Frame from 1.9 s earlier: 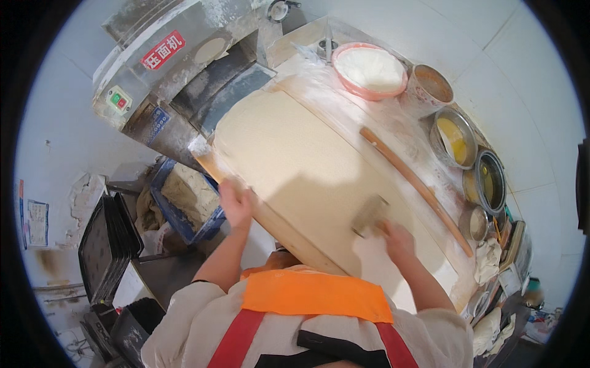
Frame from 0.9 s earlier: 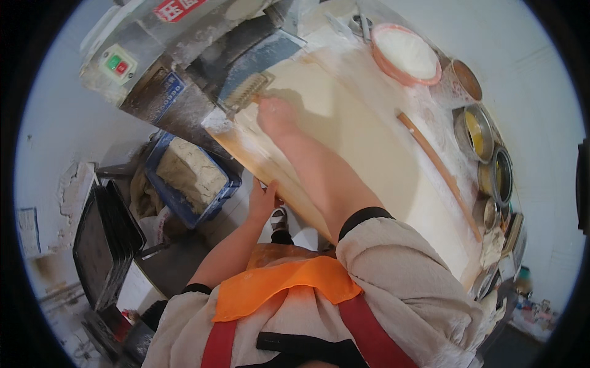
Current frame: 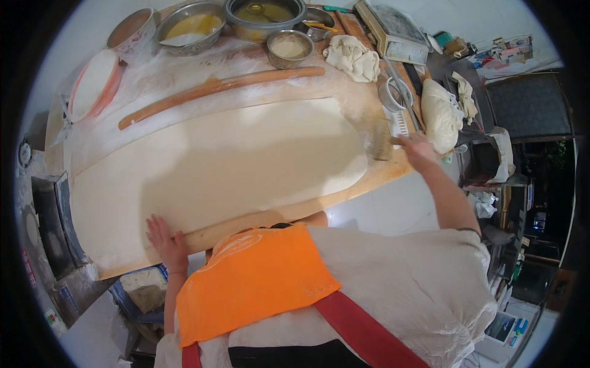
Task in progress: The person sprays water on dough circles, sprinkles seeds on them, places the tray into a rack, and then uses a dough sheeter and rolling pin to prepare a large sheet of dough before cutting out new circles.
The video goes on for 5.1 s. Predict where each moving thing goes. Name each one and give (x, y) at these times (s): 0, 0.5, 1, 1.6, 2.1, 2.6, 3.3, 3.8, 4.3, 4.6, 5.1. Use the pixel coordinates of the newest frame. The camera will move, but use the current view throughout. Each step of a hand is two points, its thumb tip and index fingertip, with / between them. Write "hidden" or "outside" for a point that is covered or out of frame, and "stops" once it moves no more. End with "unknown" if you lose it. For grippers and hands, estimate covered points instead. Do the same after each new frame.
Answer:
spiked dough docker roller with wooden handle: (380, 140) (384, 129) (378, 115) stops
long wooden rolling pin: (218, 86) (218, 86) (217, 87) (141, 137) (149, 239) (153, 241) (231, 227) (269, 208) (261, 167) (238, 147) (136, 217)
left hand: (176, 231)/(159, 217) (185, 233)/(168, 217) (170, 233)/(153, 215) (177, 233)/(160, 217) (124, 253)/(109, 237) (113, 261)/(107, 249) (163, 255)/(159, 244) (179, 242)/(177, 227) (159, 175)/(146, 157) (191, 196)/(176, 172) (131, 235)/(113, 222)
right hand: (403, 147)/(395, 141) (400, 139)/(398, 131) (211, 101)/(211, 87) (125, 149)/(125, 139) (175, 225)/(168, 206) (201, 239)/(187, 229) (283, 222)/(279, 208) (310, 207)/(308, 194) (286, 137)/(291, 116) (250, 150)/(244, 136) (148, 219)/(137, 206)

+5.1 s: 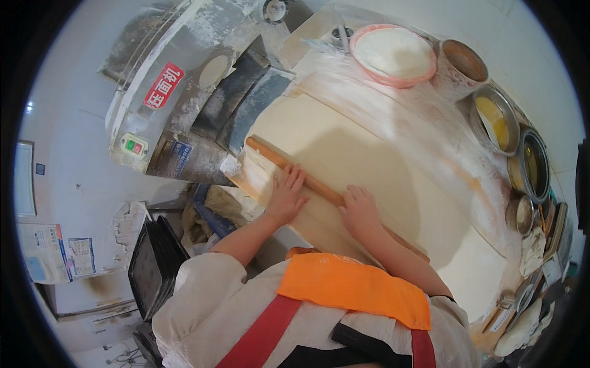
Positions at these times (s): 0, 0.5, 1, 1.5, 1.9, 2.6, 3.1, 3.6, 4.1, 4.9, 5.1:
long wooden rolling pin: (334, 197) (371, 145) (388, 133) (388, 126) stops
metal ring cutter with bar handle: (342, 37) (342, 37) (337, 38) (339, 46) (476, 241) (493, 296) (480, 289) (484, 264) (452, 274) (446, 255) (424, 250)
left hand: (310, 198)/(307, 173) (362, 78)/(352, 58) (341, 41)/(342, 40) (333, 72)/(327, 48) (445, 259)/(465, 223) (496, 291)/(497, 283) (476, 282)/(474, 276) (472, 265)/(469, 258) (450, 268)/(447, 262) (428, 253)/(429, 245) (419, 241)/(414, 234)
right hand: (344, 212)/(347, 194) (378, 163)/(389, 141) (397, 166)/(412, 148) (449, 230)/(468, 221) (491, 274)/(514, 262) (503, 298)/(508, 288) (489, 291)/(492, 280) (485, 276)/(491, 257) (464, 278)/(468, 259) (445, 264)/(449, 245) (444, 249)/(443, 232)

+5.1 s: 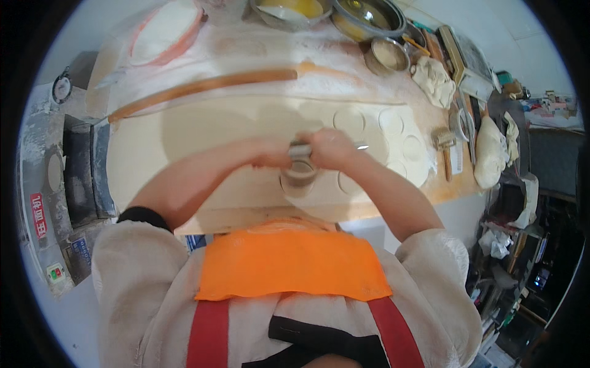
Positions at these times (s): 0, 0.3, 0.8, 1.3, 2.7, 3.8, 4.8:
metal ring cutter with bar handle: (300, 160) (295, 117) (266, 149) (249, 116) (183, 150) (133, 107) (130, 186)
left hand: (286, 157)/(280, 154) (281, 123)/(276, 123) (244, 167)/(241, 163) (231, 121)/(229, 119) (167, 163)/(168, 163) (127, 139)/(130, 130) (129, 196)/(130, 190)
right hand: (317, 145)/(304, 131) (307, 108)/(291, 94) (274, 149)/(259, 128) (254, 103)/(242, 92) (184, 141)/(174, 129) (130, 108)/(119, 102) (137, 168)/(127, 166)

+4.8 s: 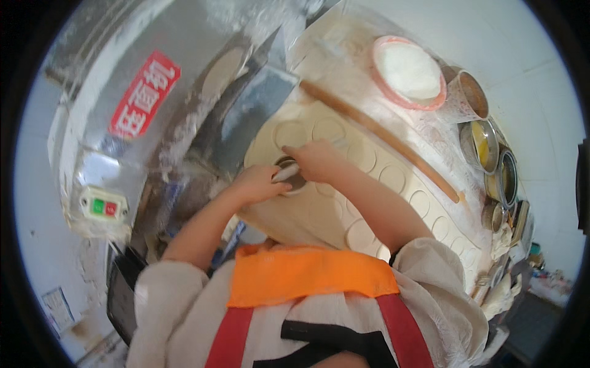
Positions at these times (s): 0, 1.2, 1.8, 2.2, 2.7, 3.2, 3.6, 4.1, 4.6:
metal ring cutter with bar handle: (289, 174) (440, 151) stops
large dough sheet: (369, 193) (423, 250) (411, 237) (417, 240) (431, 251) (442, 256) (447, 259) (451, 275) (460, 280)
left hand: (281, 183)/(277, 172) (334, 242)/(349, 223) (327, 240)/(342, 223) (340, 231)/(339, 210) (374, 263)/(390, 246) (395, 267)/(410, 251) (424, 285)/(441, 273) (419, 286)/(432, 275) (439, 286)/(441, 280)
right hand: (308, 163)/(294, 149) (506, 325)/(509, 315) (497, 324)/(498, 319) (466, 284)/(474, 278) (461, 290)/(462, 284) (462, 292)/(469, 291) (456, 281)/(462, 273) (466, 301)/(474, 297) (451, 292)/(452, 286)

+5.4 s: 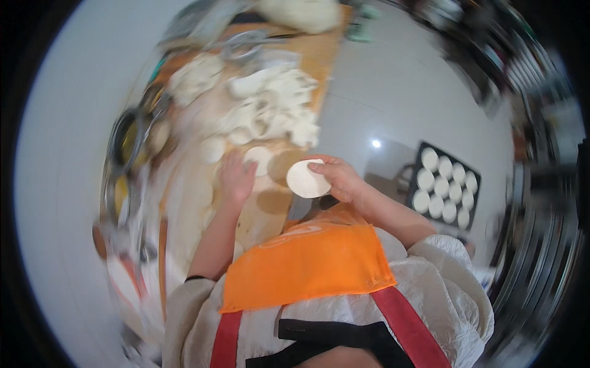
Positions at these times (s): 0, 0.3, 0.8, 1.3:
round dough circle: (309, 178) (373, 248) (471, 333) (484, 329)
round dough circle: (257, 161) (243, 153) (369, 189) (461, 310)
left hand: (252, 165)/(240, 152) (246, 151)/(238, 142) (364, 180)/(363, 170) (461, 302)/(462, 295)
right hand: (308, 170)/(301, 167) (375, 238)/(373, 234) (469, 332)/(470, 329) (480, 316)/(483, 312)

